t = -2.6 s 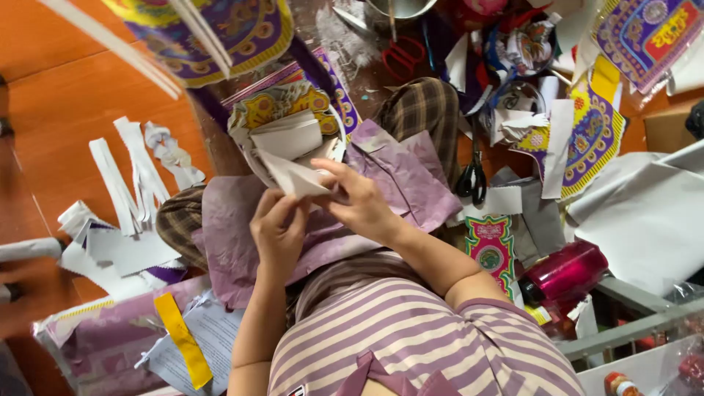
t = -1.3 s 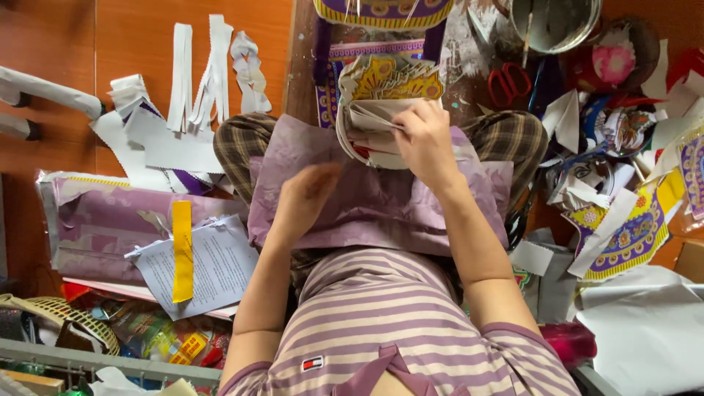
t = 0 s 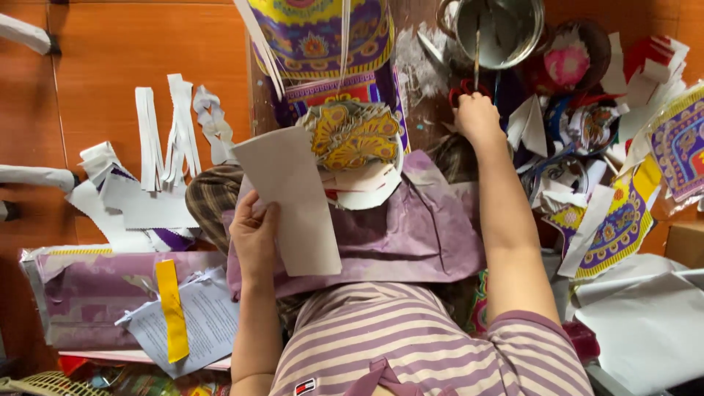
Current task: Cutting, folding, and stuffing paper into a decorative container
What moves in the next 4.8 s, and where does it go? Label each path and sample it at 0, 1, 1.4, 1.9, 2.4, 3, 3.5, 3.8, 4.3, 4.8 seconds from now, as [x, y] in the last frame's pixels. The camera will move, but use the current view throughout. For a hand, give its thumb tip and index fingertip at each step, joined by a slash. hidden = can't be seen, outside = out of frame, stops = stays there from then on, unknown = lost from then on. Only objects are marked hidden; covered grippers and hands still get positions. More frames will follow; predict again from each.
red-handled scissors: [461, 92] [448, 162] [419, 171] [396, 295] [368, 239] [363, 238] [350, 234] [342, 227] [359, 229] [357, 216]
folded white paper sheet: [292, 198] [321, 168] [327, 172] [316, 151] [347, 171] [343, 169] [329, 170] [314, 173] [283, 180] [287, 183]
left hand: [273, 207]/[261, 193] [312, 179]/[304, 165] [312, 186]/[309, 174] [306, 176]/[301, 163] [347, 185]/[318, 167] [335, 185]/[320, 174] [331, 185]/[315, 175] [325, 187]/[310, 177] [316, 195]/[299, 179] [301, 207]/[293, 207]
right hand: [458, 110]/[461, 107] [421, 187]/[435, 148] [382, 192]/[405, 163] [379, 295]/[372, 261] [369, 239]/[354, 232] [358, 237]/[350, 238] [348, 234]/[344, 242] [335, 226]/[333, 235] [340, 231]/[342, 224] [337, 225]/[339, 209]

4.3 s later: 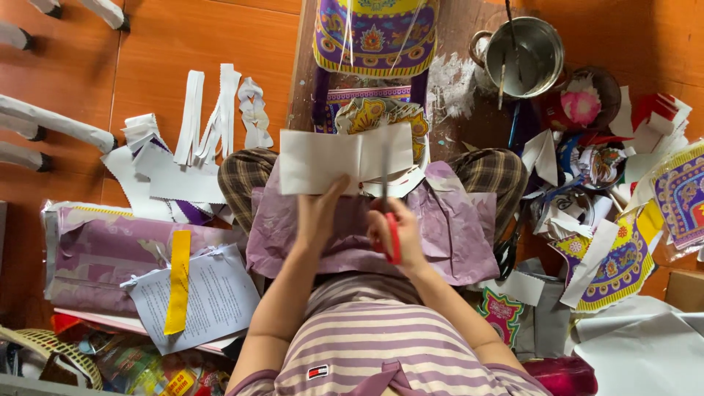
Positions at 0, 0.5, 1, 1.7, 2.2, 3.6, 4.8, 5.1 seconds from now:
red-handled scissors: [388, 217] [389, 203] [372, 242] [368, 244] [366, 246] [376, 232] [381, 210] [399, 228]
folded white paper sheet: [320, 163] [327, 163] [319, 165] [322, 165] [320, 167] [352, 174] [361, 175] [359, 182]
left hand: [350, 180]/[334, 165] [337, 187]/[328, 187] [330, 190]/[319, 184] [322, 187]/[317, 188] [315, 176]/[309, 181] [346, 162]/[341, 167] [360, 157]/[356, 163] [355, 158]/[353, 161]
right hand: [367, 218]/[369, 213] [366, 212]/[370, 197] [360, 259]/[350, 234] [356, 259]/[355, 239] [354, 254]/[355, 250] [362, 241]/[364, 209] [368, 214]/[364, 203] [382, 216]/[382, 200]

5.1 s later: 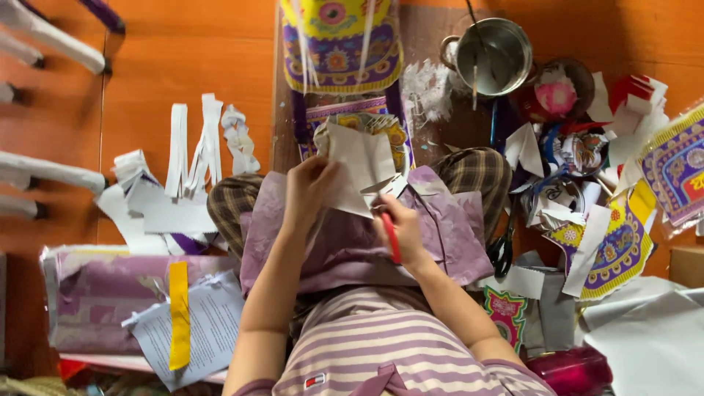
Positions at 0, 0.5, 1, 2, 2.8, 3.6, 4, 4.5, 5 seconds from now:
red-handled scissors: [388, 229] [432, 119] [440, 124] stops
folded white paper sheet: [345, 189] [341, 195] [347, 197] [341, 196] [337, 200] [342, 197] [340, 201] [338, 198] [311, 191]
left hand: [338, 167]/[337, 170] [327, 178]/[330, 180] [333, 185]/[333, 182] [330, 189]/[332, 180] [324, 199]/[326, 185] [348, 207]/[341, 202] [332, 208]/[331, 201] [350, 209]/[335, 202] [301, 199]/[300, 193]
right hand: [372, 219]/[370, 204] [435, 128]/[440, 112] [398, 165]/[389, 159] [356, 221]/[360, 197] [359, 221]/[354, 216] [357, 222]/[361, 219] [358, 217]/[356, 218] [350, 220]/[359, 218] [365, 205]/[361, 203]

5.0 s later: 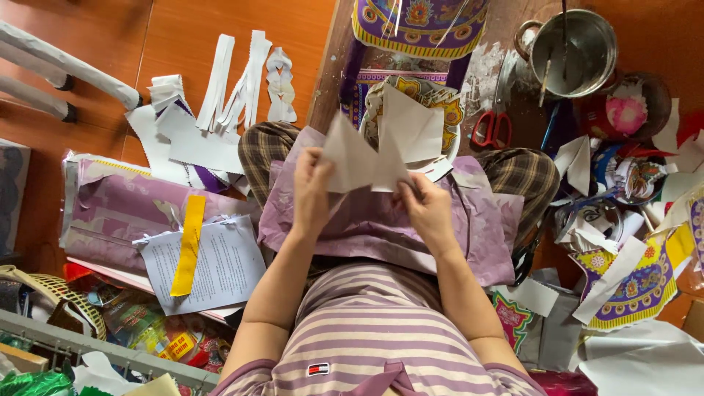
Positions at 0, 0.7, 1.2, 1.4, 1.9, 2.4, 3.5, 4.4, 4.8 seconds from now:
folded white paper sheet: [348, 157] [389, 188] [378, 207] [379, 210] [374, 212] [366, 214] [379, 181] [372, 209] [390, 185]
folded white paper triangle: [391, 163] [435, 130] stops
left hand: [335, 164]/[335, 157] [376, 197]/[372, 180] [373, 183]/[372, 178] [375, 186]/[376, 181] [373, 190]/[373, 183] [372, 186]/[370, 179] [341, 174]/[339, 158] [372, 208]/[379, 212] [387, 203]/[384, 208]
right hand: [399, 186]/[395, 182] [388, 174]/[389, 172] [385, 181]/[381, 174] [383, 181]/[379, 176] [384, 175]/[380, 172] [389, 168]/[374, 175] [420, 160]/[424, 166] [395, 205]/[384, 210] [383, 189]/[384, 174]

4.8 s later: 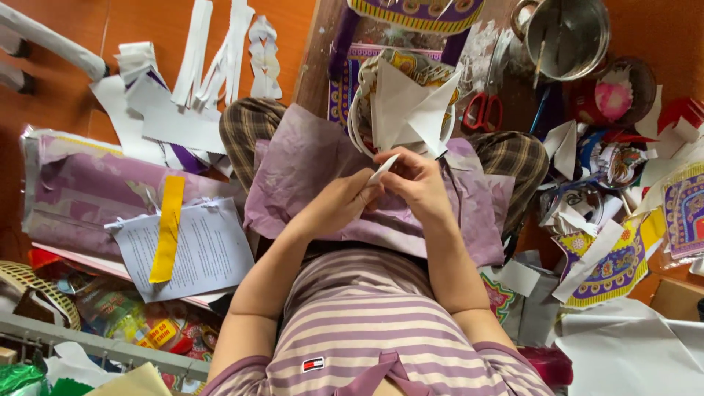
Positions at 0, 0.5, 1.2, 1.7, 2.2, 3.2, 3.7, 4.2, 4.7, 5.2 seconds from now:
folded white paper sheet: [382, 172] [382, 175] [375, 169] [375, 185] [405, 191] [358, 150] [363, 149] [371, 143] [379, 164] [400, 160]
left hand: [379, 190]/[376, 195] [380, 187]/[374, 200] [374, 183]/[370, 200] [377, 175]/[380, 169] [383, 211]/[383, 213] [348, 153]/[353, 152] [353, 158]/[354, 148] [355, 158]/[357, 152] [360, 165]/[356, 149] [403, 178]/[388, 172]
right hand: [375, 176]/[376, 160] [388, 163]/[386, 162] [431, 142]/[430, 143] [382, 163]/[386, 172] [423, 149]/[425, 161] [379, 188]/[375, 174] [373, 180]/[384, 178] [376, 180]/[391, 180] [393, 176]/[401, 190] [405, 179]/[417, 197]

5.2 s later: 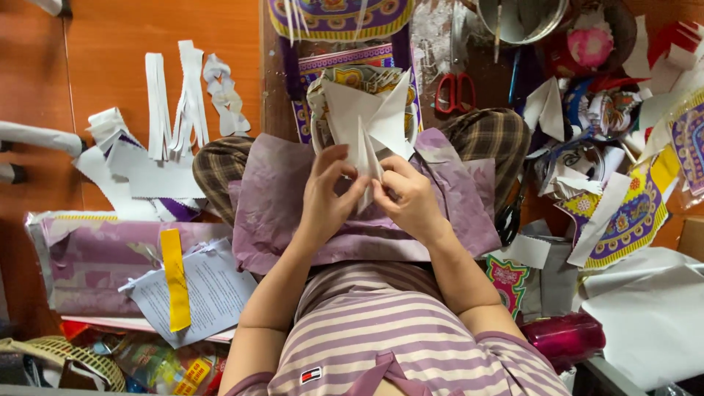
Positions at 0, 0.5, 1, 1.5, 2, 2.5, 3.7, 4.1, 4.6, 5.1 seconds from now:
folded white paper sheet: [362, 163] [369, 161] [320, 170] [253, 167] [341, 178] [344, 173] hidden hidden hidden hidden
white paper rectangle: hidden hidden hidden hidden hidden hidden hidden hidden [367, 119] [325, 97]
angular white paper piece: [345, 109] [345, 109] [345, 109] [345, 109] [345, 109] [345, 109] [345, 109] [345, 109] [339, 115] [317, 103]
folded white paper triangle: [392, 119] [392, 119] [392, 119] [392, 119] [392, 119] [392, 119] [392, 119] [385, 115] [357, 120] [320, 100]
folded white paper triangle: [371, 161] [376, 161] [418, 154] [486, 142] [371, 182] [372, 180] [525, 101] [509, 100] stops
left hand: [369, 179]/[354, 177] [373, 186]/[361, 179] [306, 180]/[297, 181] [244, 164]/[237, 171] [346, 187]/[333, 187] [335, 172]/[341, 163] [296, 169]/[296, 162] [323, 150]/[315, 130] [332, 132]/[303, 105] [303, 119]/[300, 124]
right hand: [370, 181]/[386, 194] [379, 178]/[392, 193] [430, 166]/[434, 176] [500, 158]/[505, 164] [385, 196]/[397, 202] [386, 192]/[396, 199] [523, 121]/[548, 91] [387, 139]/[385, 124] [352, 148]/[349, 147] [377, 144]/[372, 138]

